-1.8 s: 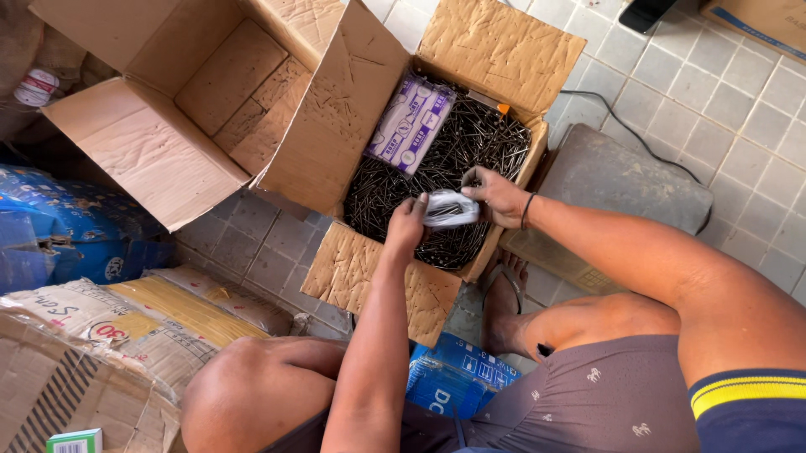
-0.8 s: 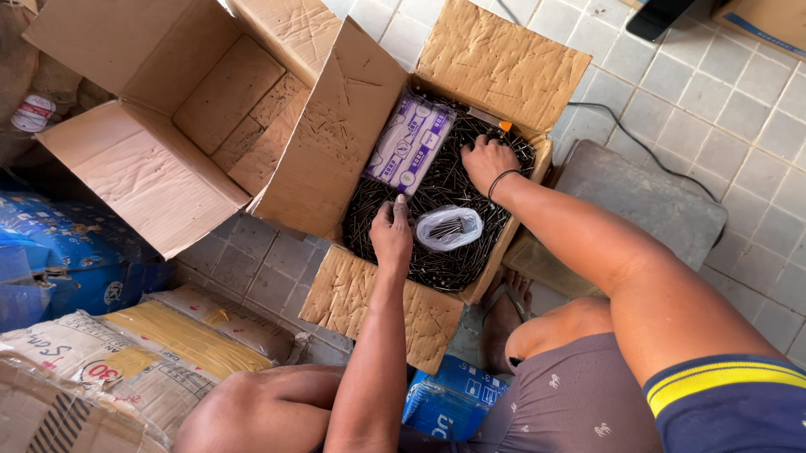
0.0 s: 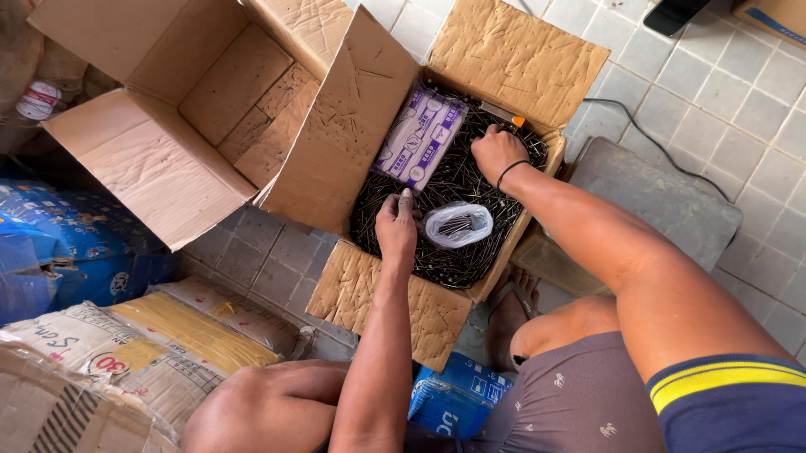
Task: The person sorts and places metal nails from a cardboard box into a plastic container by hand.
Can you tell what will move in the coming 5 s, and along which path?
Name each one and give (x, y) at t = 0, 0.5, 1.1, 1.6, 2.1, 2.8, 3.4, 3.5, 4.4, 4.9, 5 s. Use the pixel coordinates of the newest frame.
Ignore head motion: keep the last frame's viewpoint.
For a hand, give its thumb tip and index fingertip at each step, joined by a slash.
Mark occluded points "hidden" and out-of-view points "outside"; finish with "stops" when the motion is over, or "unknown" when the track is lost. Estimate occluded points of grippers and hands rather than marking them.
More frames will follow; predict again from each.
handful of metal nails: hidden hidden (485, 154) (456, 180) (458, 184) (452, 179) (456, 203) (457, 202) (452, 186) (467, 185) (463, 185)
left hand: (406, 192)/(416, 205) (401, 190)/(411, 203) (421, 170)/(427, 170) (421, 160)/(443, 156) (444, 159)/(460, 146) (429, 157)/(454, 172) (426, 154)/(453, 157) (422, 155)/(444, 161) (431, 157)/(453, 141) (440, 194)/(427, 177) (444, 212)/(419, 200)
right hand: (486, 146)/(484, 149) (493, 138)/(488, 144) (495, 158)/(504, 148) (459, 186)/(460, 176) (444, 195)/(460, 181) (446, 187)/(453, 196) (443, 189)/(444, 204) (436, 177)/(437, 198) (441, 203)/(442, 193) (459, 200)/(463, 196) (455, 202)/(456, 196)

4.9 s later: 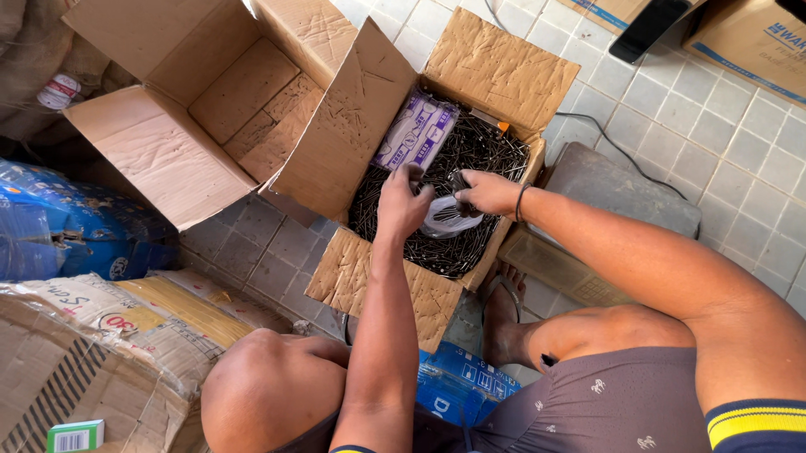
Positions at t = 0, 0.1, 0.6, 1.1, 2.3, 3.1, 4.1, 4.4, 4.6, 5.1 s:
purple and white packet: (416, 132) (416, 132) (416, 132) (416, 132) (416, 132) (410, 140) (499, 124) stops
handful of metal nails: (458, 185) (455, 184) (439, 208) hidden hidden hidden hidden hidden hidden hidden
left hand: (434, 188)/(422, 174) (438, 207)/(414, 198) (436, 219)/(425, 210) (426, 209)/(412, 204) (435, 213)/(423, 208) (430, 219)/(419, 211) (426, 202)/(419, 203) (430, 202)/(422, 203) (430, 203)/(422, 204) (401, 181)/(406, 197)
right hand: (451, 199)/(454, 196) (448, 200)/(448, 195) (448, 212)/(440, 208) (442, 213)/(444, 216) (447, 216)/(436, 217) (420, 137)/(432, 127) (411, 169)/(404, 137) (411, 156)/(402, 145) (412, 154)/(405, 146) (411, 158)/(409, 150)

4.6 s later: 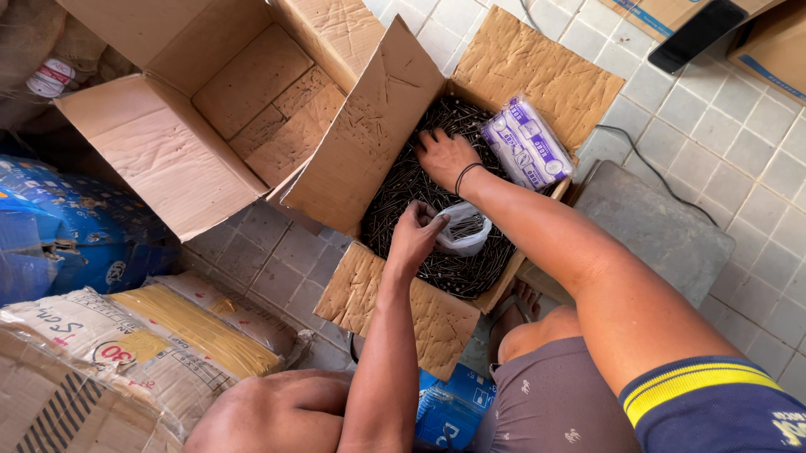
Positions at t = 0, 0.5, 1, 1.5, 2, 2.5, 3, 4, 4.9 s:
handful of metal nails: hidden hidden (438, 135) (462, 141) (506, 164) (520, 143) (475, 163) (458, 187) hidden
left hand: (447, 216)/(439, 216) (417, 191)/(421, 207) (395, 183)/(398, 193) (424, 120)/(431, 115) (509, 128)/(528, 129) (438, 134)/(463, 134) (463, 137)/(471, 124) (453, 210)/(450, 214) (459, 215)/(454, 215)
right hand: (429, 157)/(421, 148) (427, 162)/(424, 152) (452, 151)/(459, 138) (466, 151)/(467, 156) (491, 197)/(491, 191) (509, 128)/(507, 140) (472, 182)/(462, 174) (458, 197)/(453, 186) (487, 228)/(477, 222)

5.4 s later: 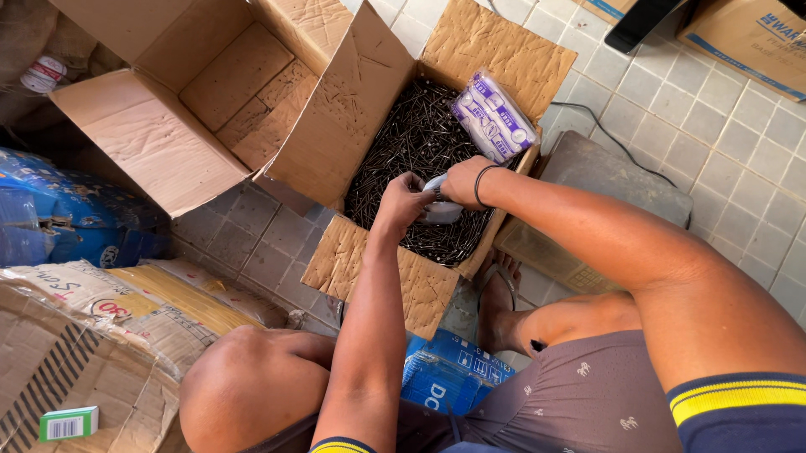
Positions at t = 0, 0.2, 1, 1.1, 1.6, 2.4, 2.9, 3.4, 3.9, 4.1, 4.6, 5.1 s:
handful of metal nails: hidden hidden hidden hidden hidden hidden (415, 127) (369, 167) (393, 176) (394, 171) (396, 167) (403, 166)
left hand: (438, 193)/(428, 192) (442, 195)/(430, 193) (429, 197)/(417, 189) (426, 193)/(417, 192) (427, 188)/(418, 188) (406, 171)/(404, 180) (384, 155)/(390, 166) (347, 151)/(365, 136) (363, 145)/(380, 145) (371, 143)/(387, 153) (363, 137)/(380, 146) (375, 138)/(395, 139)
right hand: (454, 192)/(459, 199) (460, 210)/(462, 213) (444, 159)/(425, 125) (441, 160)/(421, 133) (432, 167)/(418, 151) (430, 154)/(422, 159) (425, 126)/(420, 119) (382, 159)/(383, 149) (404, 171)/(405, 165) (391, 198)/(401, 176) (400, 183)/(409, 147) (408, 156)/(404, 160)

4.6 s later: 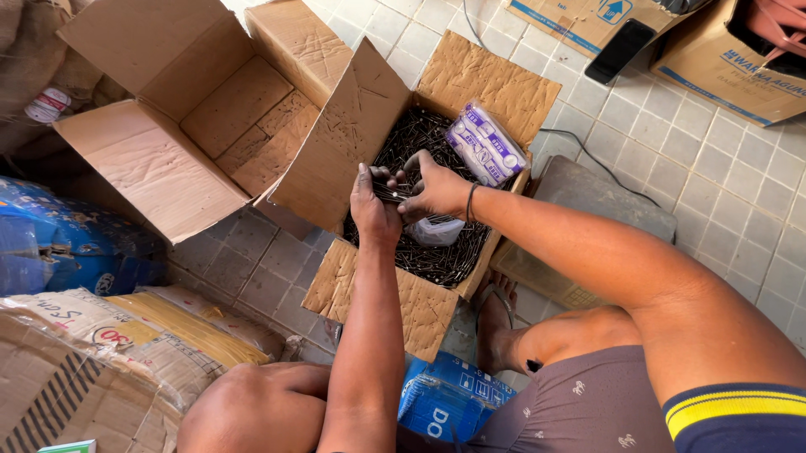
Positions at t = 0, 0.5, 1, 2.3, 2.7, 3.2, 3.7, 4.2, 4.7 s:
handful of metal nails: (393, 193) (400, 192) (401, 193) (407, 216) (433, 178) (431, 199) hidden hidden hidden
left hand: (361, 164)/(378, 172) (372, 165)/(392, 165) (386, 164)/(401, 158) (411, 161)/(433, 157) (402, 179)/(389, 191) (431, 216)/(425, 221) (428, 212)/(419, 221) stops
right hand: (397, 208)/(405, 173) (404, 182)/(400, 186) (391, 216)/(397, 205) (393, 231)/(397, 231) (427, 186)/(422, 182) (432, 206)/(422, 199) (441, 216)/(431, 219) (453, 220)/(450, 226) (449, 152)/(445, 133)

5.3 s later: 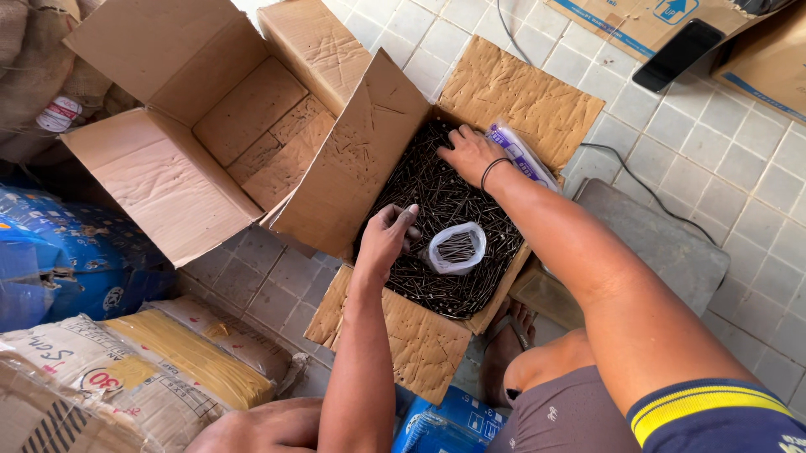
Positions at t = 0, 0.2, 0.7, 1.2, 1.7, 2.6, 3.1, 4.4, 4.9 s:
handful of metal nails: hidden hidden hidden hidden hidden (422, 197) (467, 212) (439, 215) (440, 216)
left hand: (415, 205)/(415, 221) (414, 204)/(414, 218) (411, 203)/(412, 215) (407, 203)/(408, 213) (404, 201)/(406, 210) (388, 172)/(410, 151) (433, 175)/(445, 158) (404, 184)/(439, 191) (398, 182)/(435, 196)
right hand: (457, 153)/(446, 153) (464, 168)/(443, 155) (452, 156)/(438, 158) (452, 159)/(444, 163) (449, 148)/(446, 156) (434, 194)/(441, 185) (467, 236)/(458, 202) (427, 225)/(427, 228) (435, 231)/(434, 228)

